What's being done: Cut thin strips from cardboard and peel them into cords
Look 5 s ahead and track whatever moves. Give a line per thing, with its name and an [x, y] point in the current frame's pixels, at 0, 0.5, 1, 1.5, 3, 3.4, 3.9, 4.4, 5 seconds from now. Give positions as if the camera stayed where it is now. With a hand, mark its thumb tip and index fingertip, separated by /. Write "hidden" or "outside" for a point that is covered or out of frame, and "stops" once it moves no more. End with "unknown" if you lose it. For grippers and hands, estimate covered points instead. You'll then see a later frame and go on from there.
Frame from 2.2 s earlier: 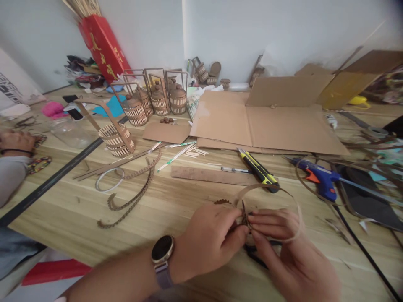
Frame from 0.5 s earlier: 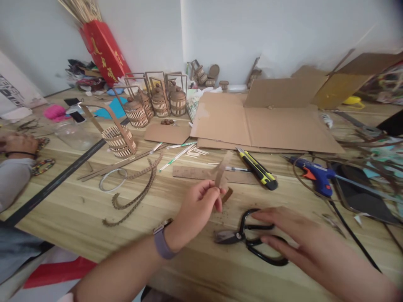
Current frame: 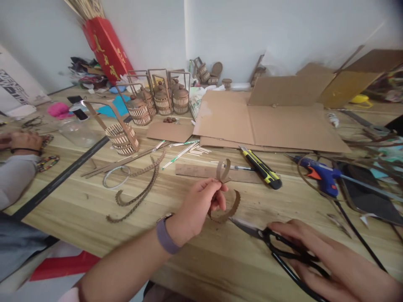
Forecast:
corrugated cardboard cord: [233, 210] [236, 223] [235, 222] [238, 217] [232, 189] [240, 192] [231, 186] [230, 193] [232, 194]
thin peeled paper strip: [225, 168] [231, 172] [231, 174] [235, 178] [259, 174] [264, 174] [263, 174] [260, 179] [259, 176]
black scissors: [267, 236] [265, 219] [265, 219] [264, 222] [253, 240] stops
left hand: [220, 182]/[226, 193] [224, 189]/[230, 199] [227, 190]/[231, 202] [232, 192]/[232, 206] [243, 205]/[240, 219] [252, 220]/[252, 229] [247, 213]/[245, 225] [238, 213]/[240, 226] [240, 213]/[239, 226]
right hand: [289, 254]/[262, 225] [274, 231]/[252, 200] [277, 233]/[254, 201] [277, 232]/[253, 206] [243, 205]/[241, 207] [253, 211]/[252, 219] [255, 215]/[250, 216] [249, 217]/[246, 219] [254, 209]/[252, 216]

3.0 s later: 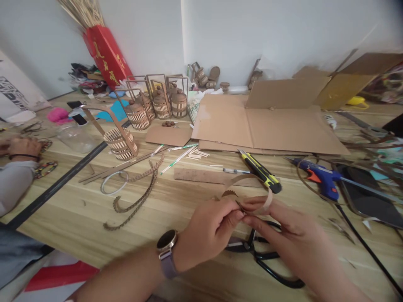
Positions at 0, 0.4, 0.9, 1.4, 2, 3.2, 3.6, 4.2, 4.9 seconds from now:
corrugated cardboard cord: [230, 195] [240, 195] [230, 189] [229, 195] [231, 196] hidden [142, 165] [147, 164] [147, 164]
thin peeled paper strip: [257, 179] [262, 179] [261, 179] [259, 183] [257, 181] hidden [342, 148] hidden hidden
flat cardboard ruler strip: [213, 176] [213, 176] [213, 176] [213, 176] [213, 176] [213, 176] [213, 176] [213, 176] [232, 171]
left hand: [242, 211]/[240, 225] [251, 226]/[252, 236] [246, 220]/[244, 232] [237, 219]/[239, 233] [239, 219]/[238, 233] [220, 211]/[213, 218] [161, 189]/[157, 175] [200, 207]/[197, 195] [203, 181]/[207, 174]
right hand: [242, 211]/[240, 213] [251, 217]/[251, 226] [254, 222]/[249, 223] [248, 224]/[244, 226] [252, 215]/[251, 223] unknown

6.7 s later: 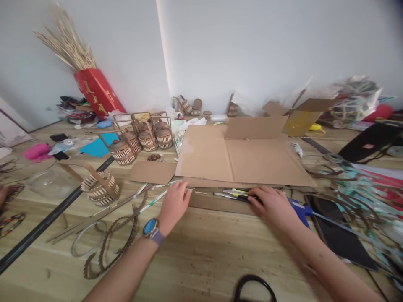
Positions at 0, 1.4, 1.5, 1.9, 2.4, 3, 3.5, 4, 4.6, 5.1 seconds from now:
flat cardboard ruler strip: [217, 204] [207, 205] [206, 206] [214, 221] [217, 258] [220, 253] [224, 249] [224, 249] [224, 249] [213, 245]
yellow and black utility knife: [241, 195] [255, 214] stops
clear and black pen: [228, 196] [232, 211] stops
large cardboard sheet with flap: [237, 159] [250, 148] [253, 144] [245, 145] [241, 160] [249, 137] [255, 135] [259, 133] [267, 138] [266, 148]
left hand: [188, 190]/[190, 185] [162, 165]/[165, 159] [156, 168]/[161, 161] [144, 179]/[150, 168] [135, 193]/[139, 179] [136, 189]/[143, 177] [148, 185]/[153, 174] [154, 185]/[156, 177] [160, 188]/[161, 178] [157, 194]/[160, 183]
right hand: [250, 196]/[248, 197] [242, 220]/[235, 216] [243, 219]/[235, 216] [255, 235]/[244, 229] [275, 269]/[263, 265] [265, 259]/[261, 264] [246, 189]/[244, 181] unknown

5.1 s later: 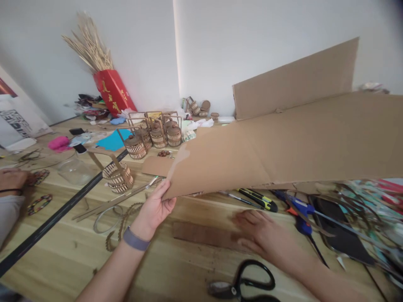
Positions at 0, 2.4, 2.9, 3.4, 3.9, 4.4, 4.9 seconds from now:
black scissors: [239, 289] [283, 273] stops
yellow and black utility knife: [259, 200] [259, 200] [257, 208] [255, 213] [254, 217] [242, 233] [250, 249]
clear and black pen: [239, 199] [239, 199] [239, 199] [239, 199] [244, 218] [228, 234] [222, 250]
large cardboard sheet with flap: [272, 148] [253, 167] [257, 167] [261, 167] [266, 167] [265, 157] [267, 163]
left hand: [169, 184]/[172, 175] [146, 215]/[147, 202] unknown
right hand: [238, 236]/[229, 220] [301, 288]/[281, 271] [255, 210]/[248, 207] [248, 203]/[248, 194] [263, 220]/[253, 212] [257, 240]/[240, 230] [240, 187]/[239, 177]

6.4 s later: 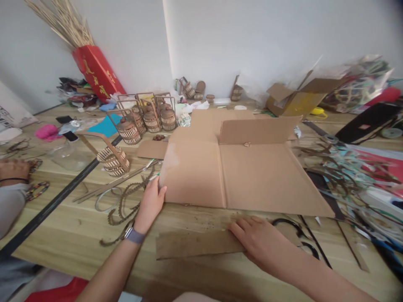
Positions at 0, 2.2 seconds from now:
flat cardboard ruler strip: [205, 243] [219, 158]
left hand: [164, 186]/[163, 177] [202, 206]/[208, 193]
right hand: [249, 239]/[235, 237] [336, 210]/[338, 208]

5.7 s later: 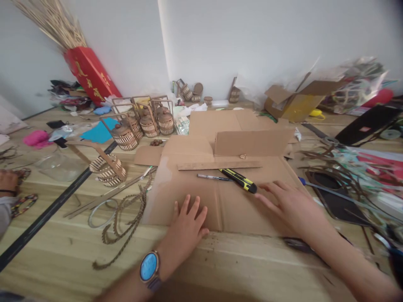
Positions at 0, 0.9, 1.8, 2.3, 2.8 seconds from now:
black scissors: [301, 246] [301, 246] [329, 254] [337, 270] hidden
flat cardboard ruler strip: [219, 165] [219, 165] [223, 165] [249, 197] [259, 218]
yellow and black utility knife: [240, 180] [262, 184] [270, 185] stops
clear and black pen: [213, 178] [227, 197] [348, 294] outside hidden
left hand: [205, 229]/[206, 209] [206, 199]/[207, 200] [207, 172]/[207, 166] [223, 190]/[225, 188] [242, 221]/[239, 210]
right hand: [256, 195]/[258, 191] [270, 190]/[266, 182] [331, 271]/[322, 267] [344, 281]/[332, 280] unknown

